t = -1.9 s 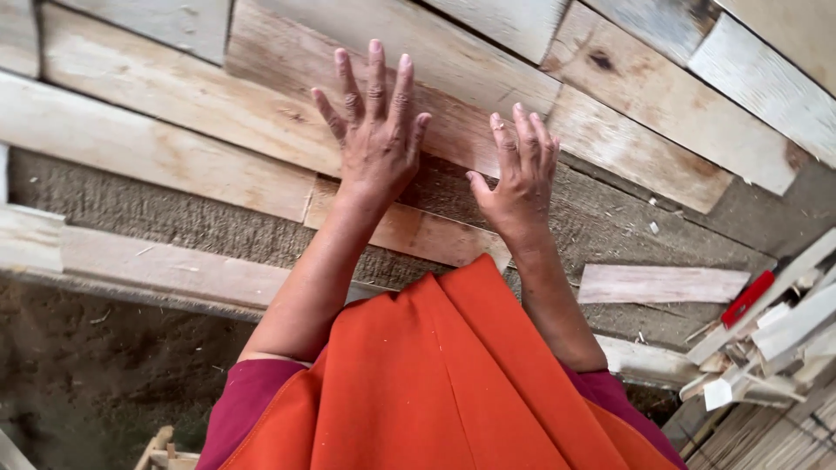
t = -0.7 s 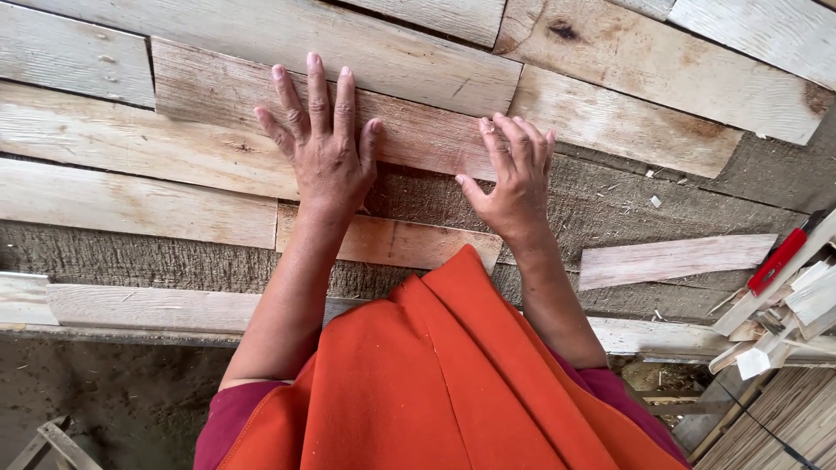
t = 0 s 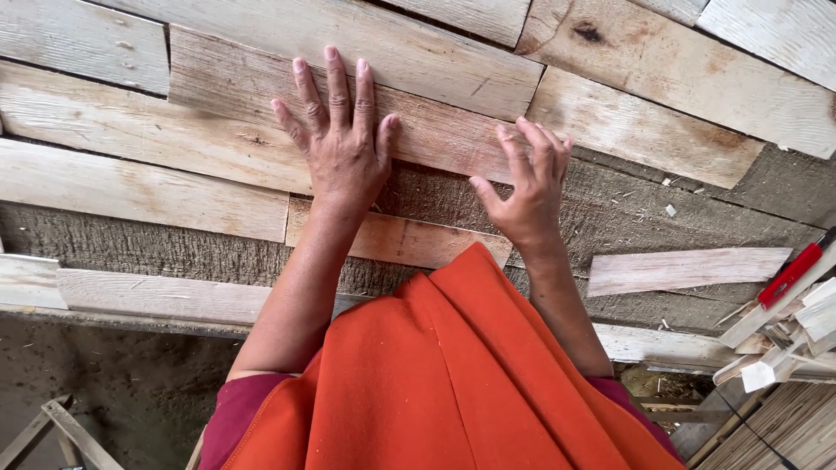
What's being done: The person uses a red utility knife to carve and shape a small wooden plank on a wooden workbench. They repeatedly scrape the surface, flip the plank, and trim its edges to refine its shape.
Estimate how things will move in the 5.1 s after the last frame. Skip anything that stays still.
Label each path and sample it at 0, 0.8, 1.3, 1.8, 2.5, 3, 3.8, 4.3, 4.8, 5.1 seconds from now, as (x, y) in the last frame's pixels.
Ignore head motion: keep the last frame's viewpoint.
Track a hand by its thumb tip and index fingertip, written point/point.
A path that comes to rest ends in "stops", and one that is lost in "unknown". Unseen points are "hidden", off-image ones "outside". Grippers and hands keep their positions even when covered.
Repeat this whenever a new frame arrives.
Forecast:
long pinkish-brown wooden plank: (359, 111) (362, 111) (367, 101) (375, 100) (374, 101) (374, 100) (370, 106) (361, 109) stops
left hand: (393, 113)/(364, 62) (398, 112)/(365, 60) (358, 102)/(341, 60) (365, 105)/(326, 54) (361, 105)/(323, 56) (367, 106)/(325, 54) (359, 105)/(325, 55) (367, 110)/(323, 56) stops
right hand: (471, 176)/(503, 129) (462, 157)/(479, 131) (382, 181)/(391, 169) (385, 160)/(388, 129) (385, 154)/(389, 131) (383, 146)/(394, 121) (398, 152)/(405, 122) stops

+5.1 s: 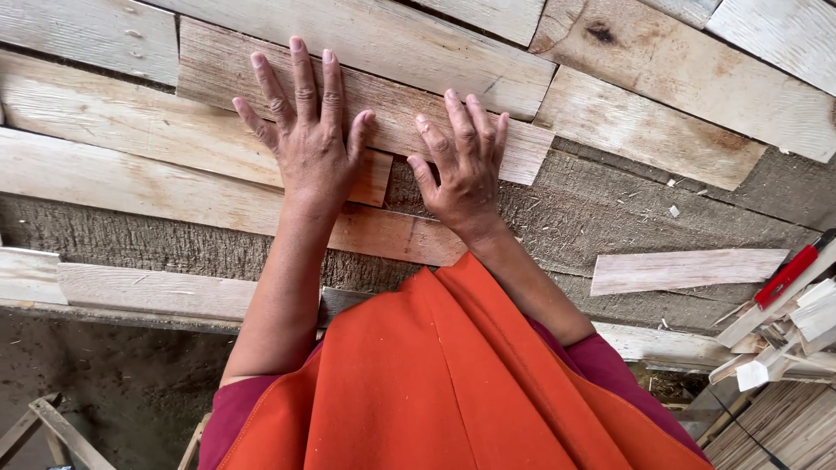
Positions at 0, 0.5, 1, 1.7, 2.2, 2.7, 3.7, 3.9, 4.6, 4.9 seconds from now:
red utility knife: (788, 275) (788, 275) (788, 275) (797, 271) outside (683, 270) (599, 135) (598, 124) (581, 138) (578, 136)
left hand: (372, 108)/(328, 52) (393, 130)/(348, 73) (613, 274)/(631, 247) (785, 327)/(800, 299) (794, 312)/(830, 289) (576, 240)/(568, 203) (530, 155)/(511, 103) (531, 154)/(513, 101) (542, 150)/(518, 97) (548, 152)/(518, 97)
right hand: (409, 154)/(420, 121) (425, 167)/(439, 134) (643, 280)/(637, 265) (769, 277)/(804, 274) outside/(832, 276) (649, 267)/(668, 259) (573, 143)/(603, 104) (564, 141)/(613, 78) (578, 146)/(581, 124) (576, 147)/(580, 133)

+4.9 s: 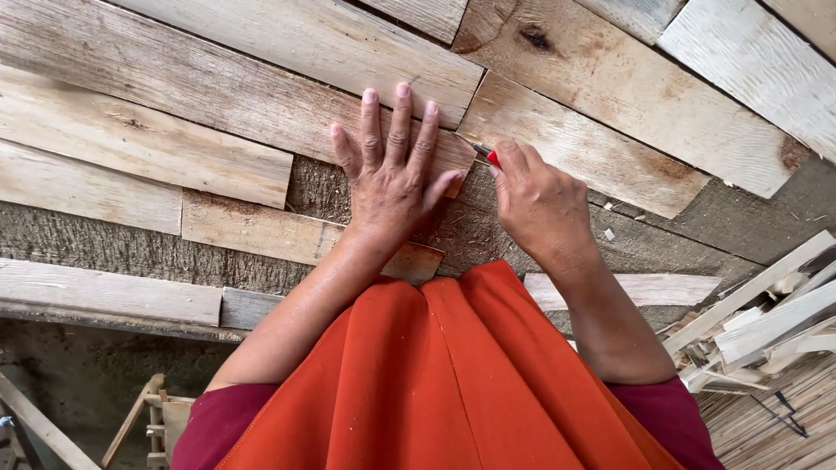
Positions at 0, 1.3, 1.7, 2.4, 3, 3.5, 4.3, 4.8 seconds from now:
red utility knife: (494, 158) (474, 156) (473, 154) (498, 162) (514, 173) (479, 154) (494, 169) (496, 165)
right hand: (495, 168)/(500, 153) (486, 173)/(489, 150) (494, 172)/(490, 155) (542, 184)/(518, 166) (530, 192)/(530, 168) (490, 177)/(496, 170) (532, 181)/(521, 182) (498, 177)/(502, 166)

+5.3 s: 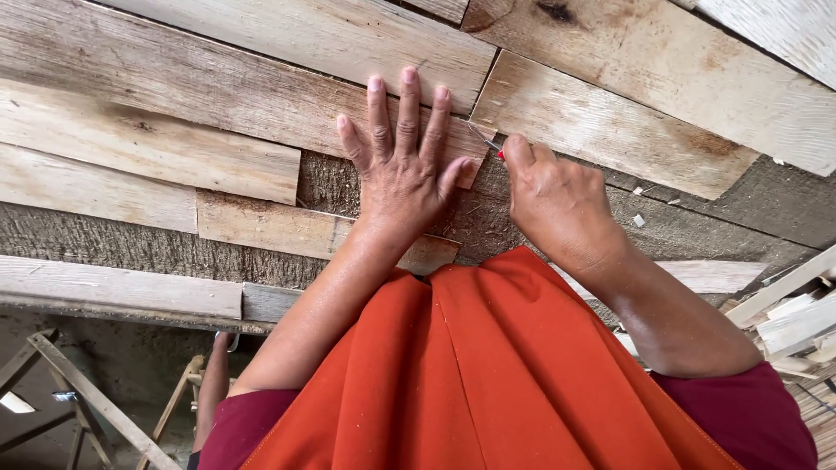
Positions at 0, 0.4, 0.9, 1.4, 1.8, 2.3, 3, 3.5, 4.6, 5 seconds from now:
red utility knife: (502, 155) (517, 165) (508, 152) (511, 151) (477, 143) (532, 162) (502, 150) (495, 154) (519, 161) (561, 194)
left hand: (476, 158)/(443, 90) (475, 161)/(447, 94) (477, 162)/(446, 91) (475, 161)/(444, 89) (473, 160)/(445, 91) (479, 161)/(466, 98) stops
right hand: (527, 165)/(522, 164) (527, 177)/(532, 159) (507, 144)/(510, 122) (505, 150)/(517, 140) (476, 141)/(486, 134) (527, 172)/(538, 153) (498, 163)/(513, 151) (502, 163)/(507, 160) (547, 169)/(533, 166) (544, 195)/(555, 178)

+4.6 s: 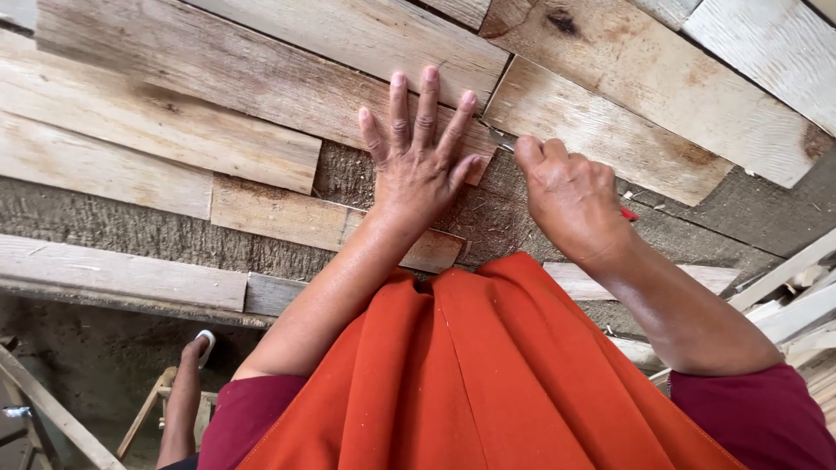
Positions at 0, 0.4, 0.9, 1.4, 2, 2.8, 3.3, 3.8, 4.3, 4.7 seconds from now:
red utility knife: (525, 157) (563, 189) (576, 126) (563, 132) (561, 151) (361, 189) (248, 210) (238, 178) (240, 160) (239, 169)
left hand: (483, 159)/(473, 94) (485, 157)/(475, 92) (478, 157)/(471, 94) (489, 157)/(506, 105) (468, 157)/(461, 101) (304, 176)/(227, 153) (201, 186)/(110, 165) (191, 163)/(120, 124) (185, 156)/(110, 113) (185, 157)/(112, 112)
right hand: (551, 165)/(538, 161) (548, 189)/(556, 174) (538, 150)/(583, 79) (531, 150)/(582, 77) (530, 154)/(569, 110) (347, 201)/(345, 168) (247, 218)/(248, 206) (229, 192)/(233, 166) (228, 173)/(221, 133) (221, 181)/(235, 144)

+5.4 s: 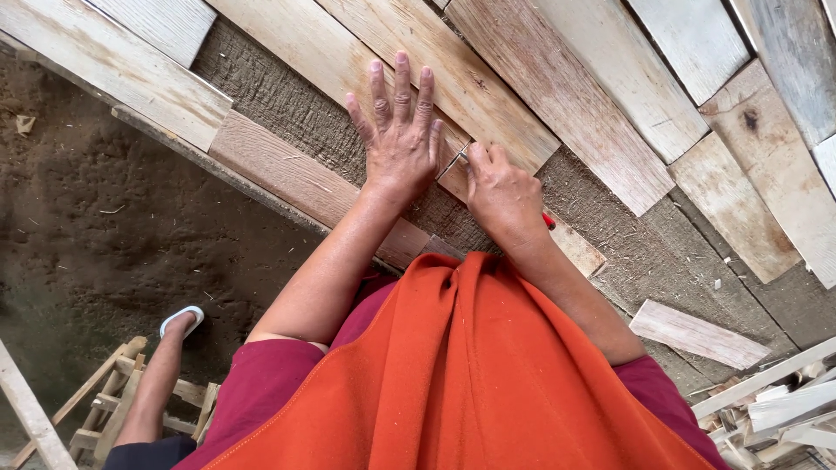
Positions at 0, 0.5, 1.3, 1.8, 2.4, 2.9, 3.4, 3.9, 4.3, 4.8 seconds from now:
red utility knife: (475, 162) (476, 161) (509, 143) (510, 144) (556, 87) (549, 87) (549, 85) (575, 147) (588, 251) (656, 335)
left hand: (441, 122)/(428, 69) (440, 122)/(426, 67) (460, 112)/(421, 62) (453, 109)/(436, 45) (437, 124)/(488, 35) (439, 118)/(482, 30) (435, 119)/(480, 32) (442, 161)/(509, 84) (548, 266)/(571, 244) (618, 328)/(614, 312)
right hand: (468, 170)/(478, 149) (467, 170)/(479, 153) (492, 142)/(509, 121) (492, 146)/(508, 123) (526, 92)/(562, 59) (516, 93)/(559, 53) (517, 92)/(559, 55) (562, 144)/(573, 135) (585, 255)/(590, 249) (660, 350)/(679, 311)

